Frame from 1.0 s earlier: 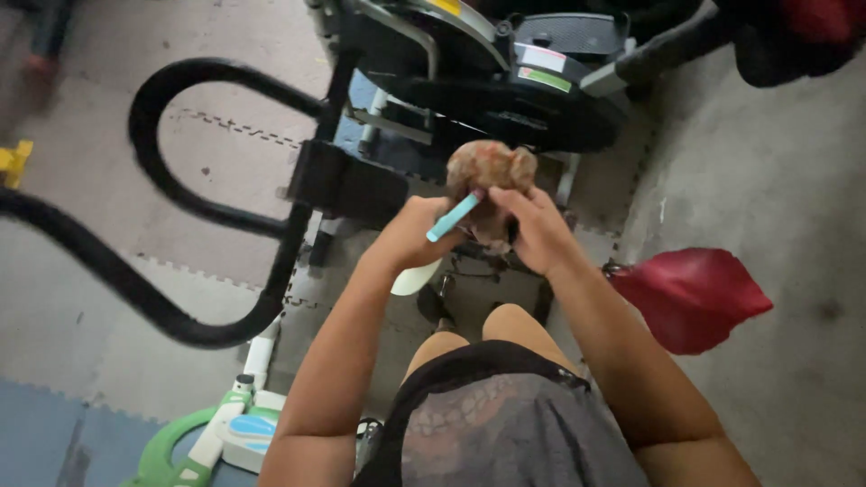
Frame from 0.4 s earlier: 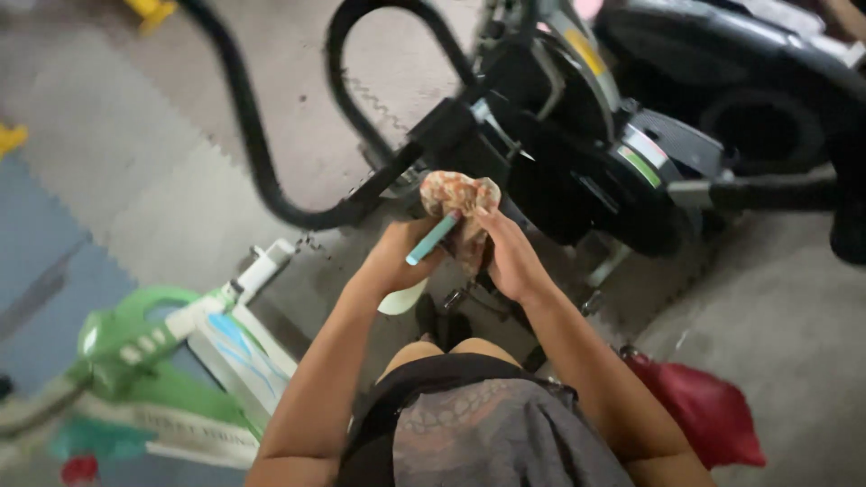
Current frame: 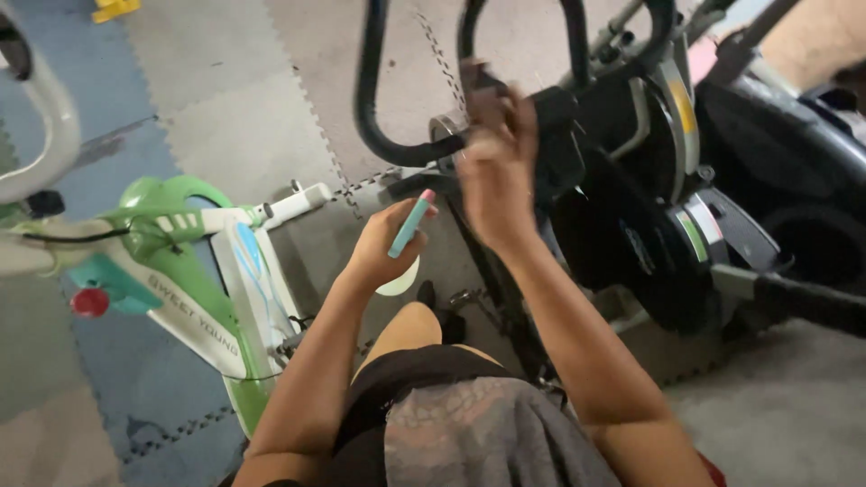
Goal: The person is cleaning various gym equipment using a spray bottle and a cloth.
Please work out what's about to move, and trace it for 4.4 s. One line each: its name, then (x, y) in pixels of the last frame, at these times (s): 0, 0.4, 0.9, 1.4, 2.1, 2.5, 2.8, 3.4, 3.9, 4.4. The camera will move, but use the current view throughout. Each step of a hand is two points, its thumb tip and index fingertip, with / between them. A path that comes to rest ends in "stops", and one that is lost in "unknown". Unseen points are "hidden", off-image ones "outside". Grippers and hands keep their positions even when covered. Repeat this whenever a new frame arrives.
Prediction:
spray bottle with teal and pink head: (405, 249) (333, 230) (277, 107) (301, 31) outside outside outside outside outside outside
brown patterned cloth: (487, 106) (388, 128) outside outside outside outside outside outside outside outside
left hand: (419, 234)/(429, 209) (348, 213)/(349, 186) (296, 96)/(306, 69) (317, 24)/outside outside outside outside outside outside outside
right hand: (471, 162)/(468, 150) (380, 175)/(353, 129) (366, 6)/outside outside outside outside outside outside outside outside

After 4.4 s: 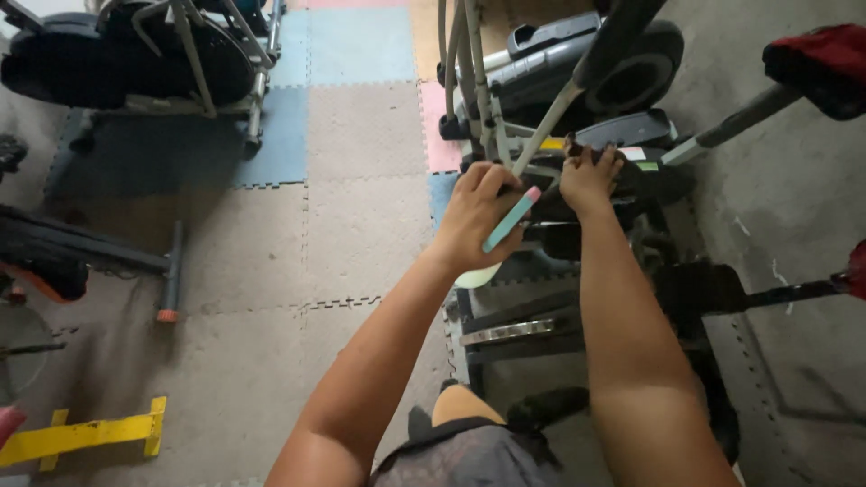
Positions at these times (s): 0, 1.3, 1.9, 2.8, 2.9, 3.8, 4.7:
spray bottle with teal and pink head: (497, 239) (480, 234) (466, 220) (464, 228) (467, 229) (412, 195) (415, 162)
brown patterned cloth: (591, 149) (544, 201) (543, 190) (653, 167) (647, 169) (519, 179) (553, 212)
left hand: (516, 230)/(532, 196) (495, 240)/(519, 206) (477, 231)/(507, 206) (482, 238)/(505, 215) (480, 238)/(504, 216) (427, 209)/(453, 199) (426, 166)/(445, 162)
right hand: (570, 156)/(588, 143) (549, 204)/(534, 201) (543, 201)/(535, 204) (634, 167)/(655, 163) (633, 174)/(653, 164) (520, 193)/(516, 181) (556, 232)/(565, 227)

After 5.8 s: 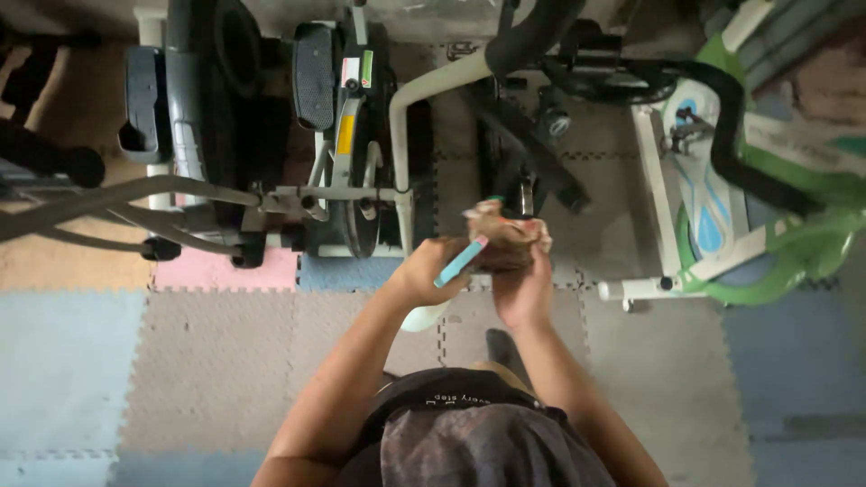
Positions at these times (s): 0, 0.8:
spray bottle with teal and pink head: (444, 283) (417, 189)
brown patterned cloth: (507, 235) outside
left hand: (466, 275)/(474, 254) (437, 176)/(446, 156)
right hand: (542, 240)/(518, 226) (664, 6)/outside

